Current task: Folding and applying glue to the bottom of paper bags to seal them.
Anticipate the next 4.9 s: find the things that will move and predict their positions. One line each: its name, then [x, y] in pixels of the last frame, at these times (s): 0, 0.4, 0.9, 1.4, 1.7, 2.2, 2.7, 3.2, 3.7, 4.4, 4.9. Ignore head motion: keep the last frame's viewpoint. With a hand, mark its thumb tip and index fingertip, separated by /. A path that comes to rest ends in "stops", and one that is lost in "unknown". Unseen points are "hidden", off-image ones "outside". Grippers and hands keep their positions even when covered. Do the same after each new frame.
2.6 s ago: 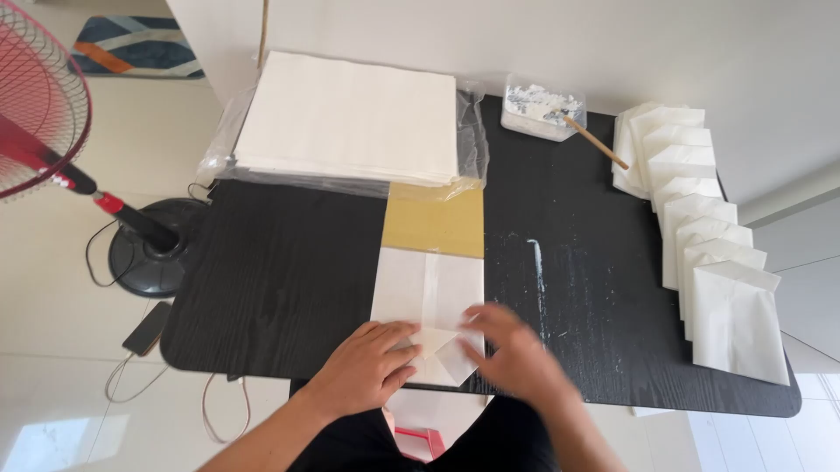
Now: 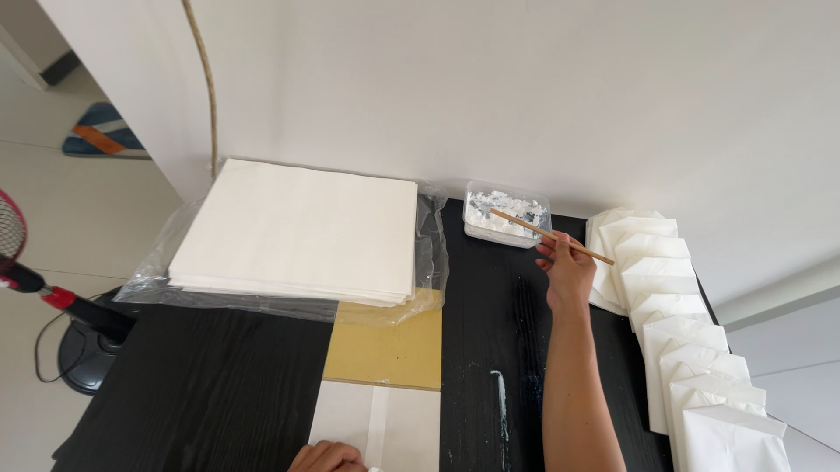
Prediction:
wooden-handled glue brush: [547, 235] [565, 222] [548, 319] outside outside outside outside outside outside outside outside
white paper bag with folded bottom: [377, 433] [371, 431] outside outside outside stops
left hand: [353, 464]/outside outside/[352, 467] outside/[355, 463] outside/[350, 464] outside/[348, 467] outside/[347, 468] outside/[346, 469] outside outside/[344, 471] outside outside
right hand: [563, 234]/[551, 233] [605, 222]/[585, 227] [575, 299]/[562, 285] [465, 464]/[456, 459] [454, 453]/[447, 448] [458, 457]/[452, 452] outside/[466, 464] [456, 452]/[461, 446] outside [442, 465]/[453, 459] [450, 470]/[458, 465]

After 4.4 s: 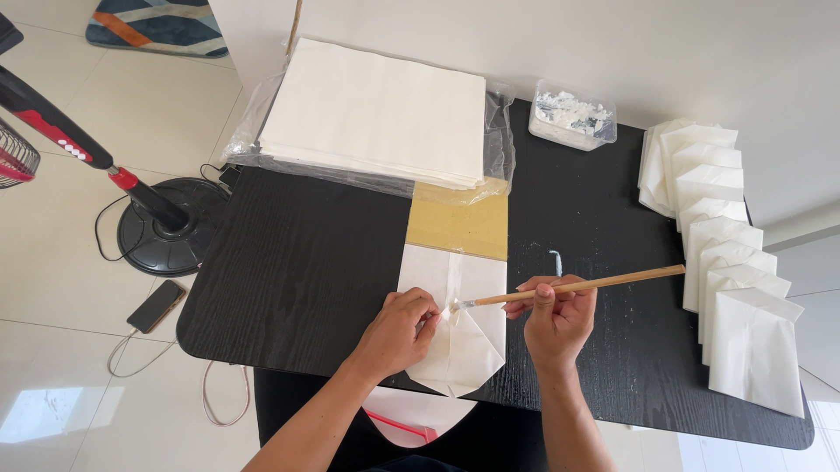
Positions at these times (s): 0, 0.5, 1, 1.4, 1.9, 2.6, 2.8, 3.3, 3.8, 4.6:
wooden-handled glue brush: [568, 287] [575, 290] [591, 296] [558, 294] [593, 301] [583, 297] [572, 295] [654, 327] [667, 343] [531, 417]
left hand: [436, 319]/[439, 323] [435, 319]/[437, 324] [433, 319]/[434, 327] [435, 318]/[437, 323] [434, 319]/[436, 324] [433, 318]/[436, 323] [434, 317]/[436, 322] [449, 338]/[443, 317] [447, 352]/[447, 313] [442, 338]/[449, 314]
right hand: [547, 287]/[551, 287] [555, 288]/[557, 289] [570, 292]/[570, 290] [539, 295]/[543, 294] [575, 299]/[572, 293] [564, 296]/[562, 297] [552, 294]/[553, 295] [647, 323]/[631, 323] [625, 330]/[649, 325] [509, 391]/[509, 383]

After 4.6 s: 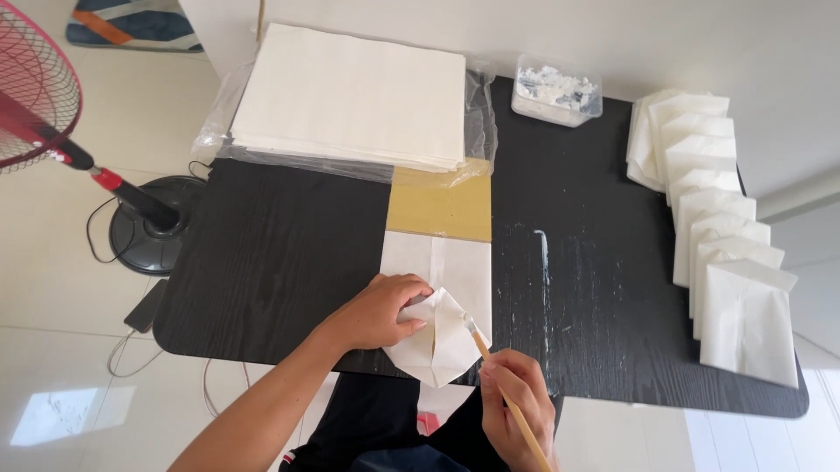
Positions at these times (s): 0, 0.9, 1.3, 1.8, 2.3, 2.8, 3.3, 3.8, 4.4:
wooden-handled glue brush: [509, 400] [436, 402] [455, 405] [430, 394] [452, 389] [465, 398] [436, 388] [439, 384] [453, 384]
left hand: [423, 325]/[430, 300] [447, 260]/[458, 280] [444, 258]/[450, 280] [443, 257]/[449, 283] [443, 256]/[449, 283] [442, 256]/[449, 283] [441, 254]/[444, 287] [434, 243]/[450, 280] [424, 224]/[451, 272]
right hand: [488, 375]/[486, 367] [424, 370]/[417, 360] [444, 390]/[443, 384] [419, 374]/[418, 362] [442, 372]/[442, 363] [456, 385]/[454, 378] [428, 371]/[427, 363] [432, 373]/[429, 363] [445, 377]/[440, 369]

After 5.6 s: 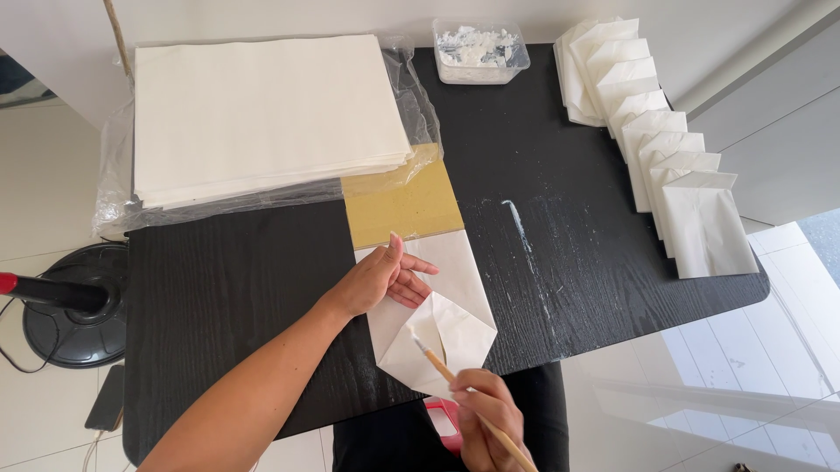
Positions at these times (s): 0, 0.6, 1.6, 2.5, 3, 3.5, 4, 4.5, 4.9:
wooden-handled glue brush: [475, 406] [495, 407] [581, 392] [532, 374] [554, 373] [465, 386] [454, 392] [491, 389] [464, 393]
left hand: [398, 236]/[439, 276] [401, 239]/[440, 279] [410, 244]/[442, 280] [411, 249]/[446, 280] [405, 244]/[446, 270] [410, 249]/[445, 279] stops
right hand: [467, 403]/[459, 397] [482, 397]/[475, 390] [547, 364]/[558, 366] [494, 345]/[499, 341] [535, 361]/[544, 355] [455, 375]/[450, 367] [441, 384]/[437, 373] [479, 373]/[473, 366] [450, 385]/[442, 373]

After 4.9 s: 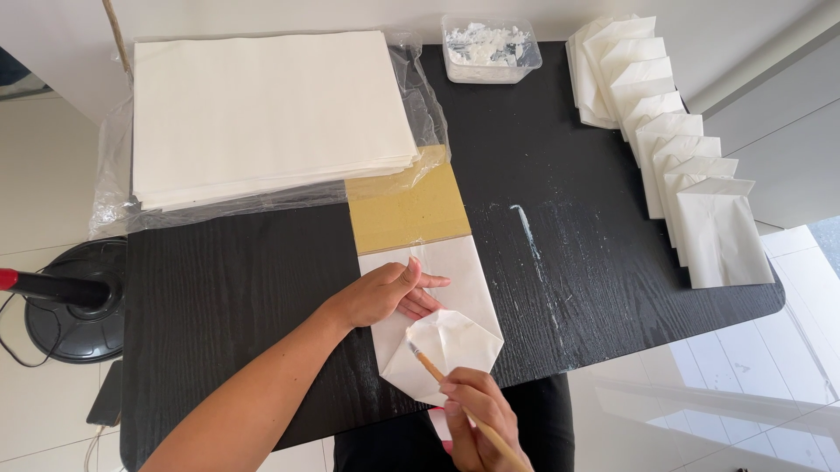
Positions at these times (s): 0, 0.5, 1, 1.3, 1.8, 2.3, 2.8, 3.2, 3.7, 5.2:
wooden-handled glue brush: [470, 412] [479, 404] [483, 396] [486, 399] [495, 389] [467, 399] [576, 381] [659, 96] [559, 74] [567, 84]
white paper bag with folded bottom: [429, 319] [431, 318] [430, 320] [430, 321] [429, 321] [429, 321] [430, 321] [437, 323] [442, 318] [443, 328]
left hand: [417, 261]/[451, 289] [417, 261]/[451, 287] [414, 258]/[449, 286] [409, 252]/[450, 285] [406, 247]/[450, 276] [409, 253]/[453, 281] [414, 257]/[453, 283] [440, 340]/[431, 269] [416, 353]/[396, 295] [417, 356]/[405, 303]
right hand: [456, 403]/[448, 390] [467, 397]/[462, 389] [477, 395]/[471, 387] [481, 406]/[475, 396] [491, 397]/[485, 388] [459, 407]/[452, 401] [558, 367]/[556, 360] [605, 99]/[596, 93] [529, 69]/[530, 63] [494, 321]/[480, 280]

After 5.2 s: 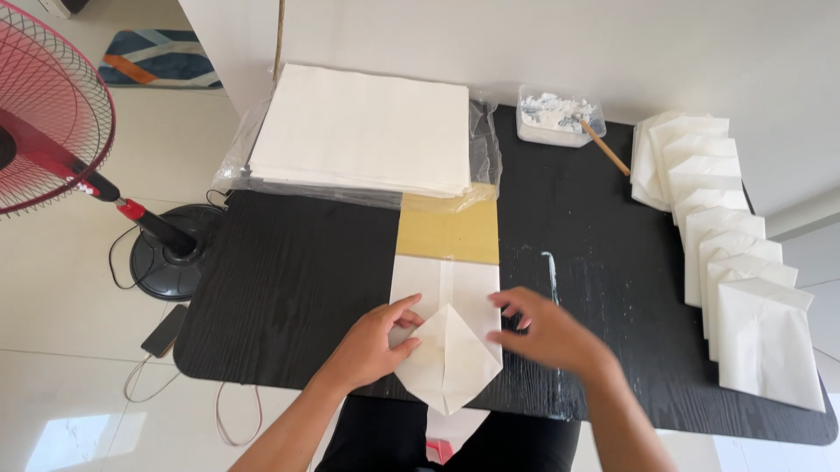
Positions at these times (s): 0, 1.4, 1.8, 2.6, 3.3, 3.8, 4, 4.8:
wooden-handled glue brush: [601, 146] [601, 146] [601, 146] [614, 122] [617, 107] [607, 115] [612, 116] [677, 102]
left hand: [416, 344]/[420, 298] [439, 393]/[455, 345] [447, 356]/[445, 308] [461, 379]/[459, 344] [459, 373]/[449, 346] unknown
right hand: [492, 333]/[491, 298] [472, 401]/[454, 353] [454, 366]/[457, 346] [618, 128]/[628, 126] [618, 115]/[615, 116] [608, 122]/[605, 124] [614, 120]/[611, 125] [697, 116]/[687, 110]

